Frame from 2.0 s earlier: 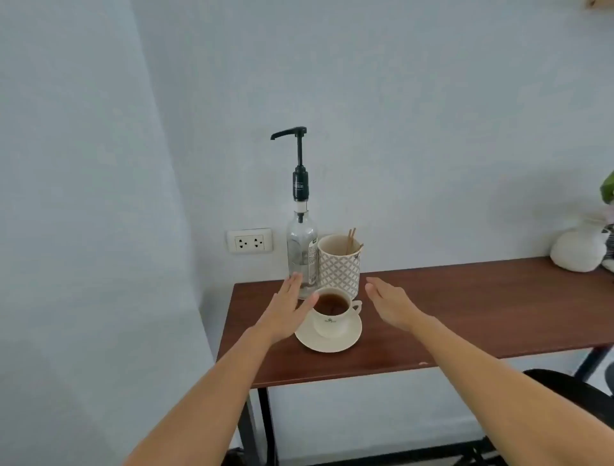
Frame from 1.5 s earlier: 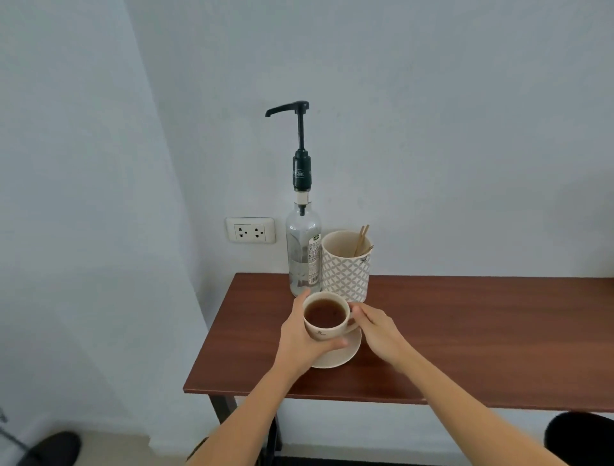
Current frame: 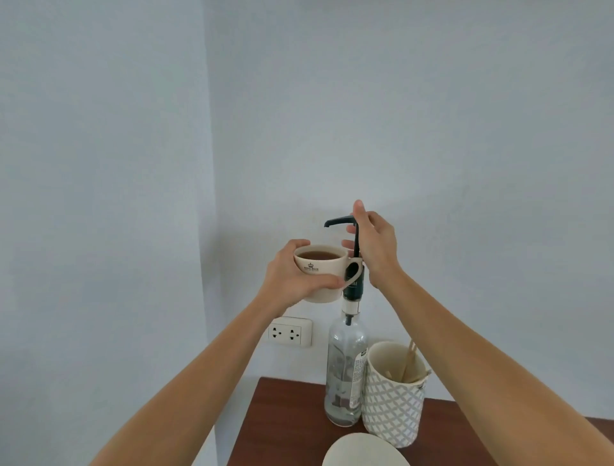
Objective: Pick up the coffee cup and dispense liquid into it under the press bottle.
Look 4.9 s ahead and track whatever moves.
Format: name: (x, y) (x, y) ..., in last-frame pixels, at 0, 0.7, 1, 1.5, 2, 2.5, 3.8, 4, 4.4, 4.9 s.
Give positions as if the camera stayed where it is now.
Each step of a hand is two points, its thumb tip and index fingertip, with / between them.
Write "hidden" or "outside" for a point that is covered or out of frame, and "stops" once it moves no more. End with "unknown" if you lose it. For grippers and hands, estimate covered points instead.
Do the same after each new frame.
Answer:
white coffee cup: (321, 272) (324, 264) (323, 264) (323, 266) (322, 265) (321, 263) (323, 266) (322, 265) (320, 274) (340, 339)
left hand: (345, 281)/(314, 243) (346, 275)/(318, 238) (344, 273)/(318, 236) (345, 276)/(319, 239) (343, 274)/(317, 238) (341, 271)/(316, 235) (344, 275)/(317, 238) (345, 275)/(317, 238) (343, 287)/(313, 245) (366, 366)/(333, 302)
right hand: (359, 200)/(348, 221) (352, 215)/(346, 227) (351, 217)/(344, 228) (351, 222)/(343, 234) (348, 204)/(337, 227) (348, 218)/(338, 228) (351, 227)/(345, 239) (349, 215)/(344, 228) (373, 239)/(379, 247) (380, 322)/(361, 326)

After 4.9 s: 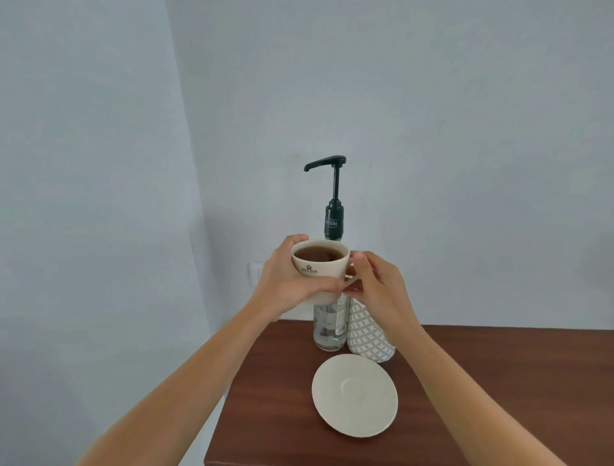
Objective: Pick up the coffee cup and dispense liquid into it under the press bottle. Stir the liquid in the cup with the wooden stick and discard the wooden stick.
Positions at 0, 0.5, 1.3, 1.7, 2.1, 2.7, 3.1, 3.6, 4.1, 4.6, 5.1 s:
white coffee cup: (321, 270) (354, 352) (358, 380) stops
wooden stir stick: hidden hidden hidden hidden (390, 293) (382, 275) (379, 274) (396, 265) (370, 349) (363, 343) (374, 339)
left hand: (344, 288)/(314, 240) (367, 381)/(349, 324) (384, 406)/(355, 347) (375, 401)/(341, 345) (367, 391)/(340, 343) (368, 392)/(338, 344) (369, 393)/(340, 342) stops
right hand: (358, 253)/(341, 260) (390, 339)/(369, 334) (389, 367)/(369, 357) (404, 326)/(410, 306) (396, 285)/(403, 290) (390, 255)/(390, 256) (389, 255)/(388, 242) (401, 243)/(404, 250) (371, 326)/(377, 337) (365, 323)/(366, 337) (373, 321)/(371, 332)

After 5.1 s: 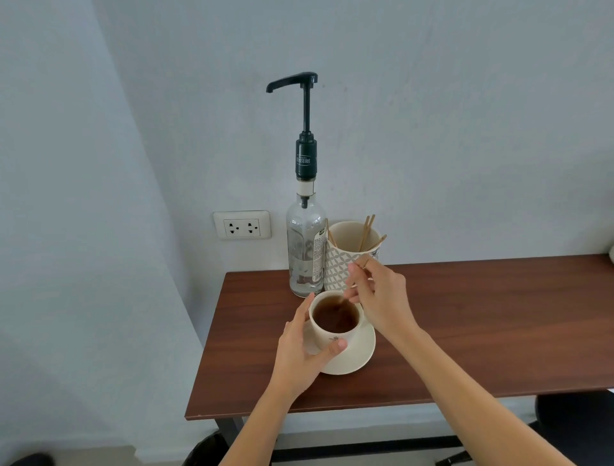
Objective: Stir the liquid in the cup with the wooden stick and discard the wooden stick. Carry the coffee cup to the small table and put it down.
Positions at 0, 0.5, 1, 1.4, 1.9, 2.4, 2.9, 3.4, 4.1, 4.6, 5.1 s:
wooden stir stick: (353, 283) (366, 290) (354, 283) (364, 286) (353, 286) (374, 272) (380, 273) (385, 272) (257, 297) (129, 390) hidden
left hand: (351, 336)/(321, 291) (351, 337)/(319, 289) (351, 337)/(320, 292) (351, 337)/(322, 291) (353, 338)/(324, 292) (353, 339)/(325, 292) (350, 336)/(322, 292) (349, 332)/(319, 294) (144, 318)/(142, 304) (132, 330)/(118, 302) (130, 332)/(120, 303)
right hand: (352, 266)/(350, 277) (366, 267)/(366, 284) (357, 267)/(353, 281) (367, 263)/(362, 278) (357, 268)/(353, 283) (392, 248)/(382, 263) (393, 253)/(381, 265) (400, 252)/(388, 264) (297, 279)/(274, 291) (144, 377)/(134, 388) (170, 410)/(181, 402)

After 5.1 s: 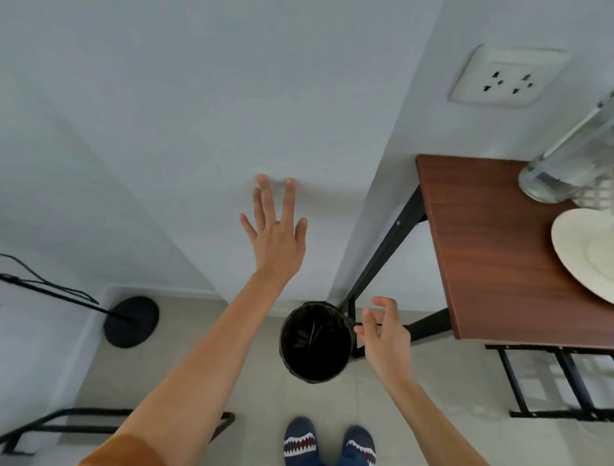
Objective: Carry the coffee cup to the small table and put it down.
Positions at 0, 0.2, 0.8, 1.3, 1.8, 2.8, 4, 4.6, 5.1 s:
white coffee cup: (604, 255) (604, 255) (604, 255) (604, 255) outside outside hidden hidden hidden
white saucer: (593, 254) (593, 254) (593, 254) (587, 271) (604, 317) (610, 415) hidden hidden hidden
left hand: (300, 218)/(285, 181) (308, 212)/(289, 177) outside/(583, 221) outside/(571, 233) outside/(601, 267) outside/(605, 434) unknown
right hand: (368, 309)/(370, 300) (403, 300)/(402, 288) outside outside outside outside unknown

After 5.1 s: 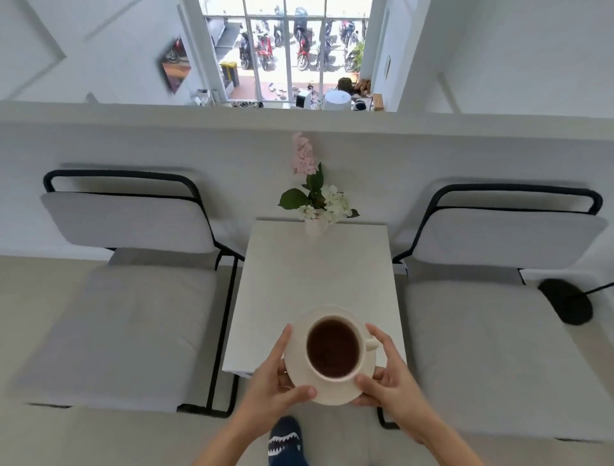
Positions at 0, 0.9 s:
white coffee cup: (334, 349) (316, 317)
white saucer: (330, 357) (315, 320)
left hand: (322, 395)/(290, 326) (305, 337)/(296, 303)
right hand: (350, 379)/(363, 329) (325, 333)/(333, 308)

